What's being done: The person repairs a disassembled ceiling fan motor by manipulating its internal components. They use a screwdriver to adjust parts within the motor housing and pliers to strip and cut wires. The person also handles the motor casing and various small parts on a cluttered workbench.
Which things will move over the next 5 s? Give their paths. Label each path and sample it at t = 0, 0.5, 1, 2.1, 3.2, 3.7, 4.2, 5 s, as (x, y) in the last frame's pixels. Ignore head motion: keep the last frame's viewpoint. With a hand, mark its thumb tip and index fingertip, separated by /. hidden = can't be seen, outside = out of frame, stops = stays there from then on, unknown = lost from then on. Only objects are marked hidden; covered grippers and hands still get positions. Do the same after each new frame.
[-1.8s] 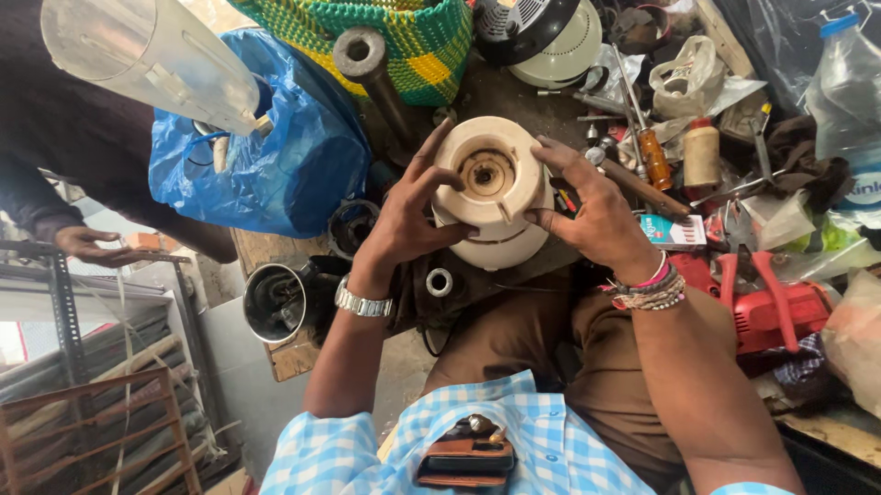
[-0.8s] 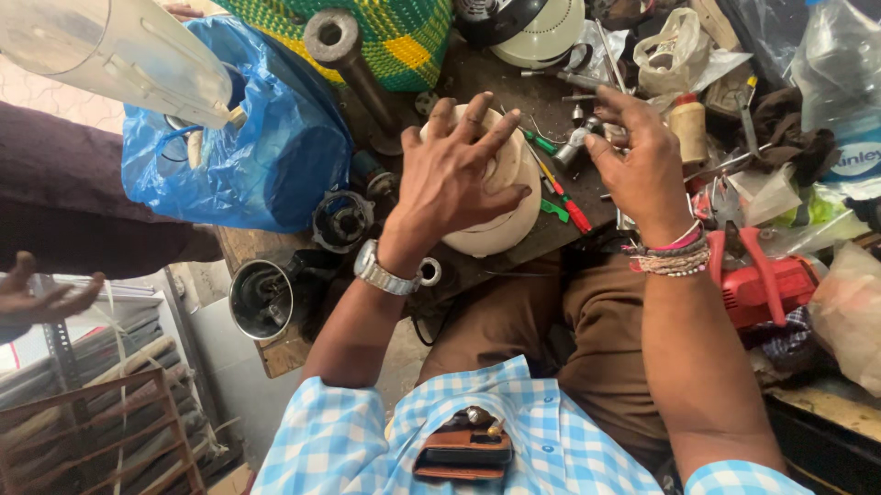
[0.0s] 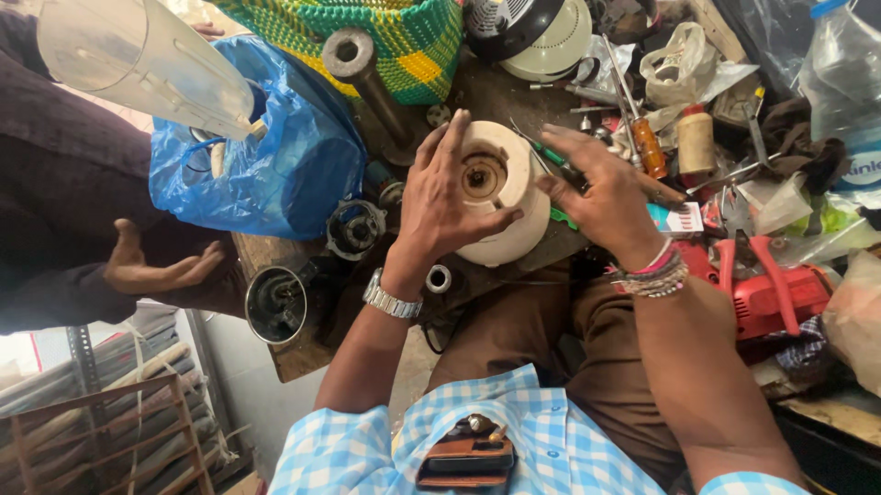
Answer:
cream plastic motor housing: (491, 193) (484, 194) (487, 196) (482, 198) (523, 153) (555, 106) (458, 149) (462, 134)
left hand: (515, 215)/(461, 109) (502, 211)/(457, 122) (450, 160)/(442, 109) (400, 215)/(416, 218) (443, 183)/(456, 173) (467, 119)/(471, 81) (565, 81)/(551, 119) (532, 42)/(516, 64)
right hand: (539, 179)/(548, 135) (508, 176)/(501, 134) (513, 176)/(504, 135) (489, 219)/(526, 129) (572, 140)/(607, 46) (694, 88)/(672, 33) (565, 155)/(510, 149) (527, 179)/(503, 187)

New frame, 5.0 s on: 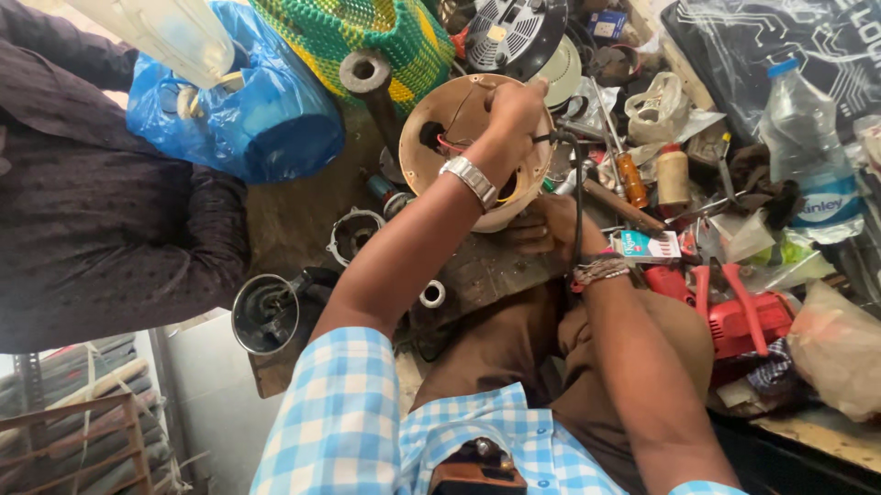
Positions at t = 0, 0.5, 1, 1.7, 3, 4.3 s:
cream plastic motor housing: (475, 151) (489, 159) (481, 151) (492, 141) (489, 134) (495, 133)
left hand: (545, 72)/(529, 91) (419, 122)/(401, 99) (406, 162)/(406, 145) (431, 165)/(407, 124) (533, 192)/(538, 160) (482, 293)/(478, 265)
right hand: (534, 197)/(510, 204) (587, 167)/(584, 138) (552, 145)/(555, 114) (606, 148)/(619, 124) (569, 213)/(569, 208) (609, 183)/(613, 176)

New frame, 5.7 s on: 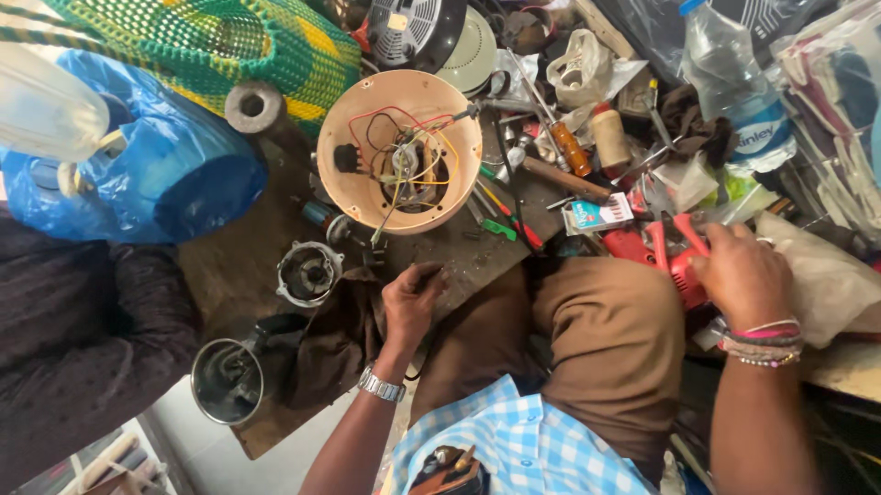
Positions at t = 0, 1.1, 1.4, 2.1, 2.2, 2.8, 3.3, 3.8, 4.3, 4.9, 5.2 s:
red-handled pliers: (672, 231) (567, 277) (572, 305) (532, 318) (531, 316) (529, 321) (539, 334) (538, 336) (539, 339) (570, 347) (560, 344)
left hand: (443, 278)/(440, 268) (545, 349)/(545, 334) (463, 291)/(464, 272) (460, 283)/(463, 271) (459, 287)/(462, 278) (460, 296)/(463, 283) (457, 300)/(463, 292) (460, 297)/(463, 292) (455, 306)/(457, 298) (517, 341)/(542, 305) (546, 349)/(572, 312)
right hand: (693, 259)/(712, 240) (595, 300)/(575, 292) (597, 356)/(590, 325) (571, 367)/(557, 349) (570, 366)/(551, 345) (569, 367)/(544, 344) (585, 373)/(558, 347) (587, 377)/(557, 349) (586, 381)/(552, 350) (598, 375)/(575, 355) (594, 371)/(564, 337)

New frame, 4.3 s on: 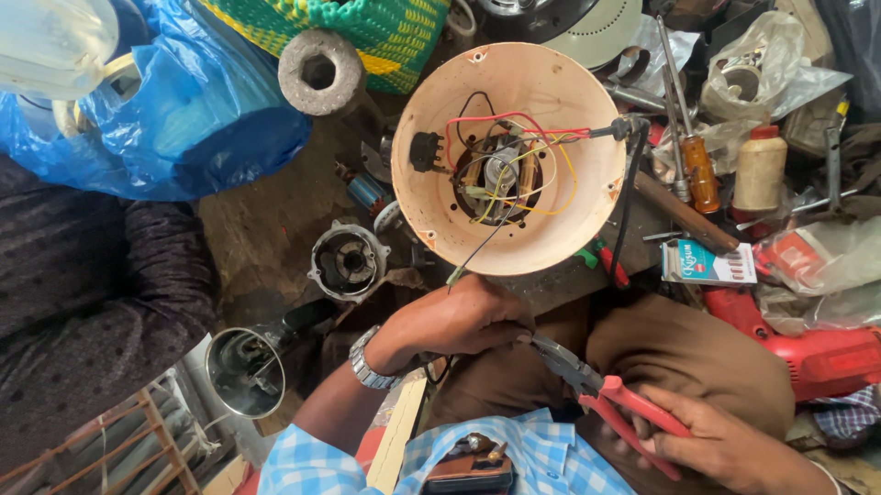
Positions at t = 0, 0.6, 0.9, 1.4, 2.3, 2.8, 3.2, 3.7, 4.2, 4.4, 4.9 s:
cream plastic motor housing: (508, 159) (508, 159) (508, 159) (508, 159) (497, 134) (497, 141) (497, 139) (496, 138) (498, 138) (497, 138) (489, 138)
red-handled pliers: (606, 393) (642, 411) (652, 433) (792, 412) (598, 56) (573, 68) (565, 72) (559, 80) (560, 81) (568, 85) outside
small metal screw: (527, 338) (546, 313) (533, 323) hidden hidden hidden hidden hidden hidden hidden hidden
left hand: (520, 343)/(524, 332) (595, 417)/(641, 388) (627, 432)/(677, 404) (745, 412)/(794, 343) (539, 258)/(521, 217) (526, 269)/(508, 236) (526, 269)/(511, 234) (526, 270)/(510, 235) (525, 266)/(509, 232) (527, 267)/(507, 233) (524, 263)/(502, 235)
right hand: (646, 450)/(606, 390) (660, 444)/(633, 404) (665, 449)/(632, 391) outside outside outside outside (571, 5)/(588, 5) (590, 58)/(532, 23) (585, 50)/outside outside

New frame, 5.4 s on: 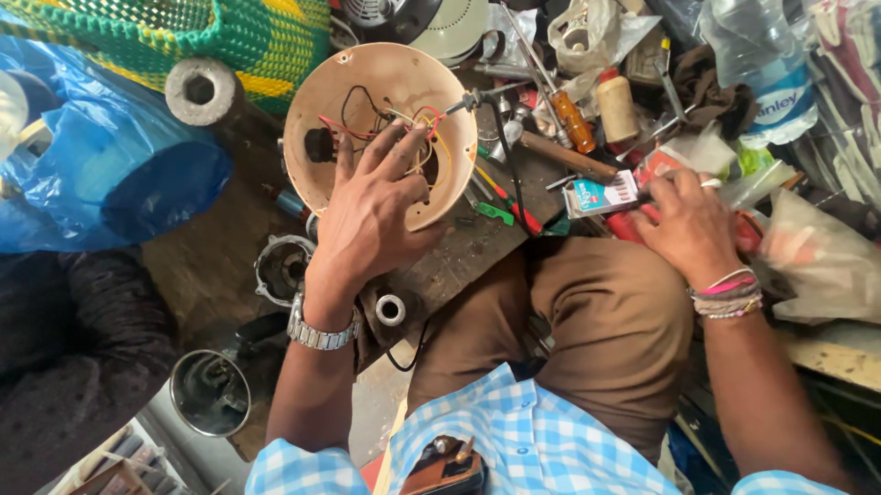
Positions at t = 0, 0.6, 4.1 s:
red-handled pliers: (661, 209) hidden (626, 214)
orange-handled screwdriver: (562, 99) (550, 94) (409, 45)
left hand: (437, 234)/(417, 204) (423, 126)/(392, 110) (423, 90)/(410, 76)
right hand: (641, 210)/(654, 187) (561, 114)/(571, 90) unknown

